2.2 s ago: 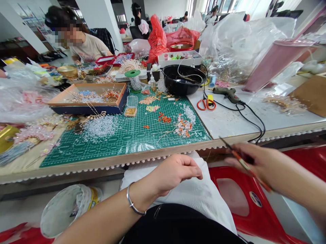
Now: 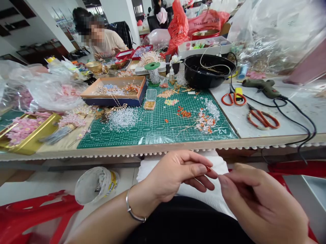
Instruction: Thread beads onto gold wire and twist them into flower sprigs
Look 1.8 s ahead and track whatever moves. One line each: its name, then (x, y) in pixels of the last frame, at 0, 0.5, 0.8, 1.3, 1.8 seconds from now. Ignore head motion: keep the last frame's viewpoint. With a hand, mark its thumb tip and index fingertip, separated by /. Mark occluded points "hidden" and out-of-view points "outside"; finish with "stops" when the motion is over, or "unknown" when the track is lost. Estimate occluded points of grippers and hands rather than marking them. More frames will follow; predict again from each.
thin gold beading wire: (216, 174) (217, 184) (217, 183) (217, 182) (215, 182)
small orange bead: (209, 169) (211, 177) stops
left hand: (215, 169)/(210, 169) (217, 178)/(209, 174) (218, 182)/(209, 175) (222, 188)/(207, 172) (221, 189)/(208, 173)
right hand: (222, 180)/(224, 186) (224, 190)/(225, 203) (225, 189)/(223, 196) (223, 186)/(224, 197) (220, 181)/(221, 193)

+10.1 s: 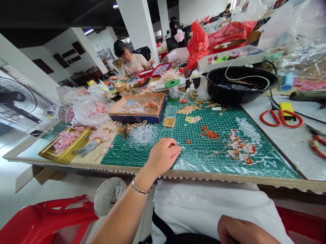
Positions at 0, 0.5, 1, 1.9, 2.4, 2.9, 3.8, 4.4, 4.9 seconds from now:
thin gold beading wire: hidden hidden hidden outside outside outside outside (231, 231) outside
left hand: (179, 151)/(181, 151) (174, 145)/(177, 145) (179, 148)/(182, 150) outside/(220, 229) outside outside (229, 233)/(228, 237) (181, 145)/(185, 149) (240, 241)/(228, 228)

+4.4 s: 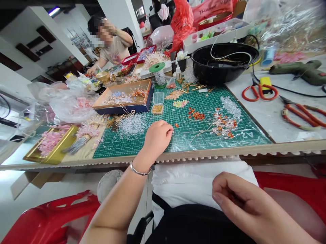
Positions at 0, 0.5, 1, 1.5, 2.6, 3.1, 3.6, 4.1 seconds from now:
thin gold beading wire: (212, 194) (221, 202) (224, 221) (221, 222) (215, 193) (218, 187) (221, 211) (221, 216)
left hand: (168, 130)/(173, 133) (214, 199)/(206, 191) (220, 217)/(206, 196) (224, 225)/(211, 204) (172, 133)/(174, 135) (186, 152)/(187, 153) (214, 203)/(207, 196) (215, 211)/(208, 202)
right hand: (216, 193)/(220, 207) (229, 203)/(237, 223) (236, 226)/outside (232, 223)/outside (221, 197)/(224, 210) (222, 189)/(231, 206) (230, 213)/(242, 240) (231, 217)/(242, 243)

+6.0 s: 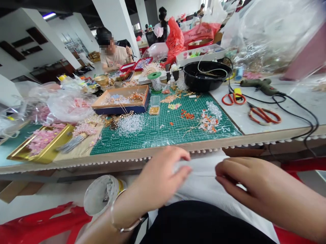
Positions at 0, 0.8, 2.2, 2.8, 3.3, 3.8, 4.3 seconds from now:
thin gold beading wire: hidden (215, 189) (172, 142) (183, 157) (198, 164) (200, 176) (193, 168)
small orange bead: hidden hidden (169, 125) (183, 149) (196, 155) hidden hidden
left hand: (186, 164)/(186, 162) (221, 193)/(206, 196) (174, 138)/(172, 142) (184, 160)/(185, 162) (202, 166)/(200, 171) (194, 180)/(195, 160) (192, 168)/(192, 172)

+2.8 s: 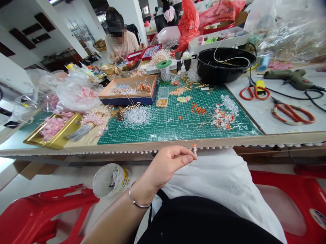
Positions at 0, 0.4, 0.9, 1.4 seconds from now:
thin gold beading wire: (195, 154) (211, 163) (212, 175) (204, 166)
small orange bead: (195, 146) (209, 152) hidden hidden
left hand: (195, 157)/(196, 159) (216, 165)/(213, 170) (205, 179)/(207, 158) (204, 166)/(202, 170)

